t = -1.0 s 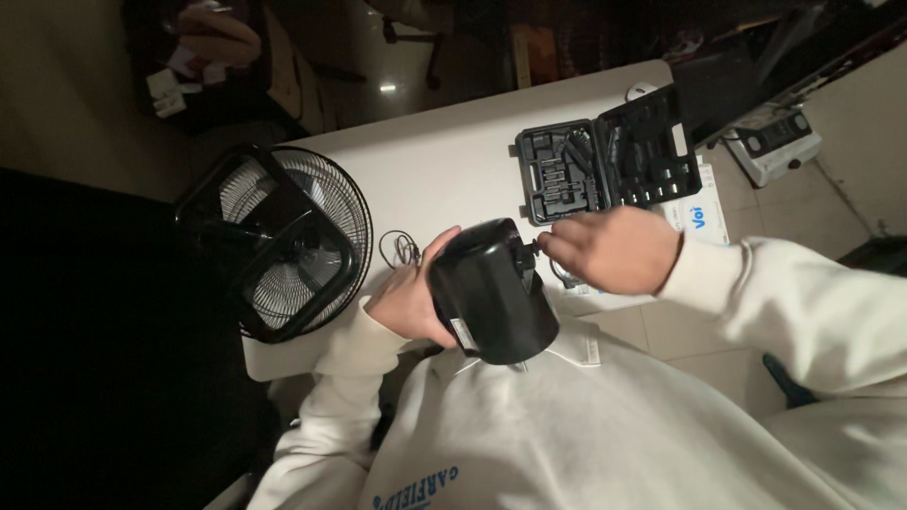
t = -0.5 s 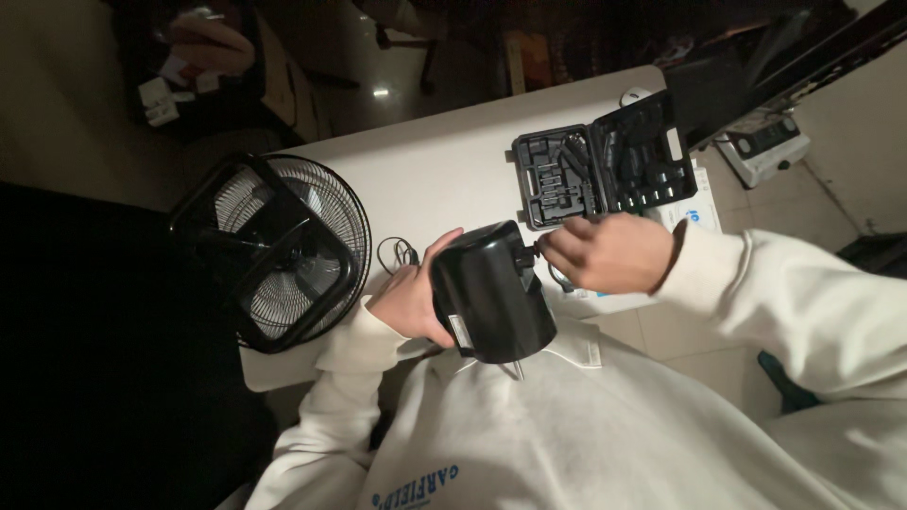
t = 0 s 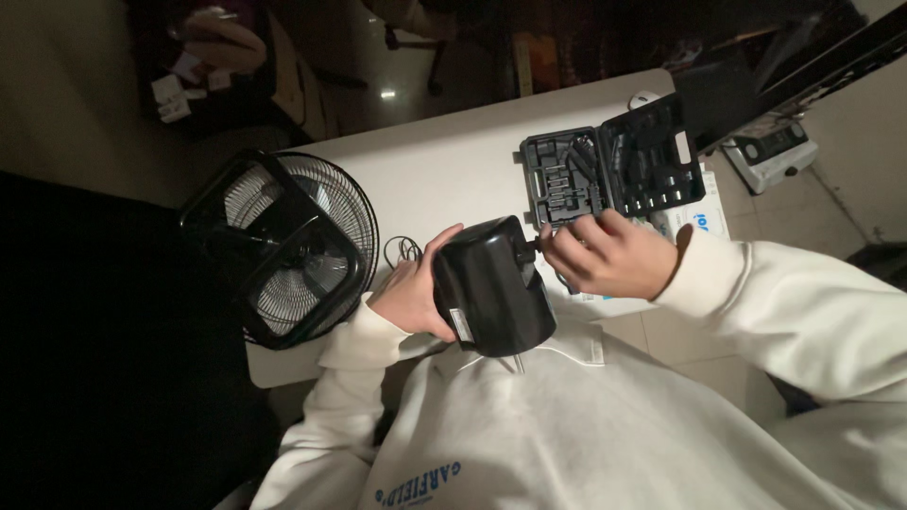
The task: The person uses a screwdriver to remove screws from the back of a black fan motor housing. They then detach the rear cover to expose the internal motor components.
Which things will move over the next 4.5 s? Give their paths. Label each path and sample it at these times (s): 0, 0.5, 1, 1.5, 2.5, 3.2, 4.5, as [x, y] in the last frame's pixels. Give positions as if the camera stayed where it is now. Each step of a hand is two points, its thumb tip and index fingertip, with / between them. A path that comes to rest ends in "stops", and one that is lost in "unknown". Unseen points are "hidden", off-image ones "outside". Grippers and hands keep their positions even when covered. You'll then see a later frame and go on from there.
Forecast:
black fan motor housing: [493, 288] [494, 290] [495, 289] [474, 287] [491, 340] [501, 274] [405, 229]
orange flexible-shaft screwdriver: hidden [567, 256] [623, 275] [738, 295] hidden [558, 263] hidden
left hand: [458, 337]/[456, 224] [461, 333]/[457, 225] [455, 334]/[454, 222] [450, 331]/[431, 229] [450, 275]/[483, 269] [492, 357]/[516, 270] [439, 283]/[436, 233]
right hand: [572, 246]/[554, 225] [558, 265]/[556, 249] [560, 263]/[554, 259] [606, 241]/[592, 242] [540, 384]/[538, 308] [524, 225]/[523, 209] [448, 285]/[464, 247]

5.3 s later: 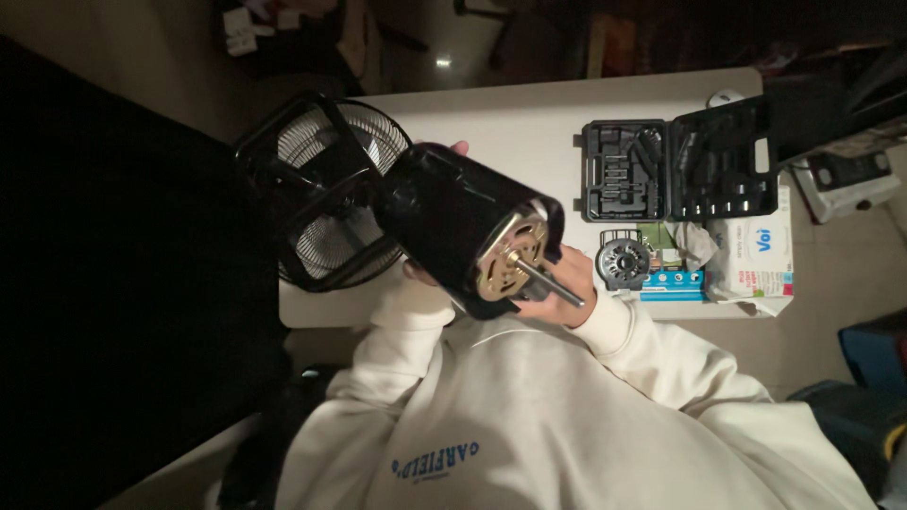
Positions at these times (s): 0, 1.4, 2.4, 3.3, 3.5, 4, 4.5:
black fan motor housing: [468, 227] [480, 216] [500, 189] [546, 213] [536, 208] [502, 219] [477, 205]
orange flexible-shaft screwdriver: hidden hidden hidden [541, 331] [545, 334] [532, 342] [560, 317]
left hand: [400, 227]/[442, 176] [407, 224]/[451, 176] [439, 237]/[450, 173] [565, 289]/[479, 199] [505, 274]/[470, 190] [482, 219]/[517, 216] [432, 213]/[478, 196]
right hand: [507, 298]/[517, 249] [500, 307]/[513, 253] [522, 268]/[534, 225] [603, 231]/[546, 226] [595, 237]/[542, 254] [560, 249]/[522, 261] [566, 241]/[548, 257]

